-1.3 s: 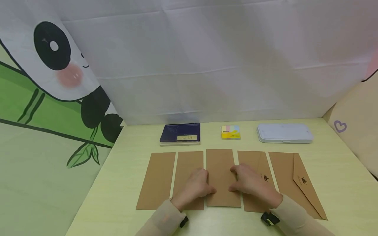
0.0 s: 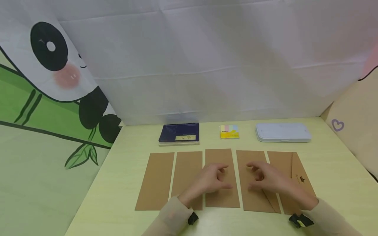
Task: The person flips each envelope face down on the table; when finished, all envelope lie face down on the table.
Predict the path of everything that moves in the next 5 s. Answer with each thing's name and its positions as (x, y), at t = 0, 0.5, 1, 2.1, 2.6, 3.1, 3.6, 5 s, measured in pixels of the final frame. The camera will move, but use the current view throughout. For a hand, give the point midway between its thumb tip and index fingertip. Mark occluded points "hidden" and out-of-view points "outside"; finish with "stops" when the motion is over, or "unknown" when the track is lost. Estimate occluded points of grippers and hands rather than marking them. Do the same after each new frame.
left hand: (225, 175) (234, 179) (240, 182) (238, 187) (246, 183) (251, 182) (251, 173) (245, 170)
right hand: (241, 174) (256, 175) (256, 175) (259, 170) (264, 168) (263, 166) (256, 169) (249, 172)

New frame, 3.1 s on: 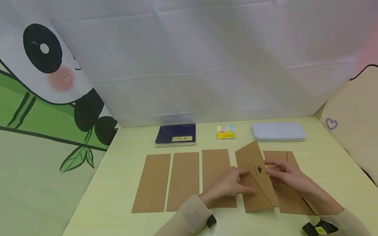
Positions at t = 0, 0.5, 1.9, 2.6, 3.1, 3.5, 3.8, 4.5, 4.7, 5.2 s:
left hand: (247, 181) (247, 172) (241, 170) (235, 168) (234, 178) (236, 187) (235, 188) (243, 187) (250, 182) (257, 187)
right hand: (259, 165) (252, 169) (245, 172) (250, 174) (250, 177) (250, 178) (251, 178) (263, 174) (274, 174) (291, 173)

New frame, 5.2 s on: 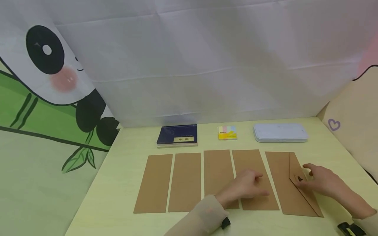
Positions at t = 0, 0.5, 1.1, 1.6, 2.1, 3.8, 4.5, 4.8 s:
brown paper envelope: (290, 182) (290, 182) (290, 182) (291, 182) (292, 181) (292, 174) stops
left hand: (260, 187) (270, 186) (270, 188) (267, 188) (272, 185) (286, 168) (284, 163) (280, 163)

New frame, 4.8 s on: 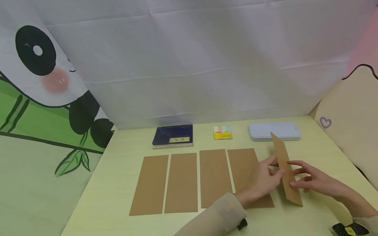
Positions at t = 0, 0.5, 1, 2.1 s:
left hand: (275, 161) (274, 176) (271, 183) (272, 189)

